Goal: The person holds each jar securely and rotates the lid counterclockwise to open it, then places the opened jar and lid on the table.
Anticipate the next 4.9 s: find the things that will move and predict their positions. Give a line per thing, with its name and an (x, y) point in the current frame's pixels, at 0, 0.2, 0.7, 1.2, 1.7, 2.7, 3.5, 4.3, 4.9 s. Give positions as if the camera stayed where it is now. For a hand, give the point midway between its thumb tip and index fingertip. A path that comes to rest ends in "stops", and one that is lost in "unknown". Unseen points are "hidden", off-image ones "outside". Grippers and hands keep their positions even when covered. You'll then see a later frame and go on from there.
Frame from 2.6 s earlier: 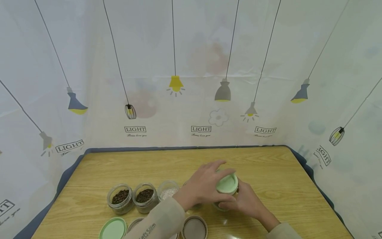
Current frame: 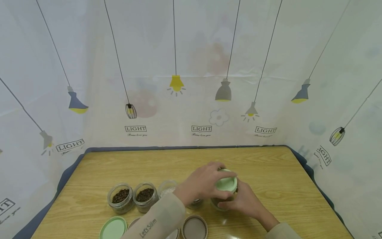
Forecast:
light green jar lid: (226, 182) (226, 181) (229, 174) (230, 178) (228, 181) (220, 203) (224, 223) (227, 227) (226, 231)
clear jar with some coffee beans: (223, 199) (223, 199) (223, 196) (222, 197) (222, 197) (225, 180) (226, 182) stops
left hand: (233, 183) (233, 182) (235, 175) (237, 177) (237, 177) (228, 200) (227, 220) (226, 226) (228, 225)
right hand: (218, 186) (219, 185) (218, 187) (219, 188) (219, 184) (220, 178) (221, 179) stops

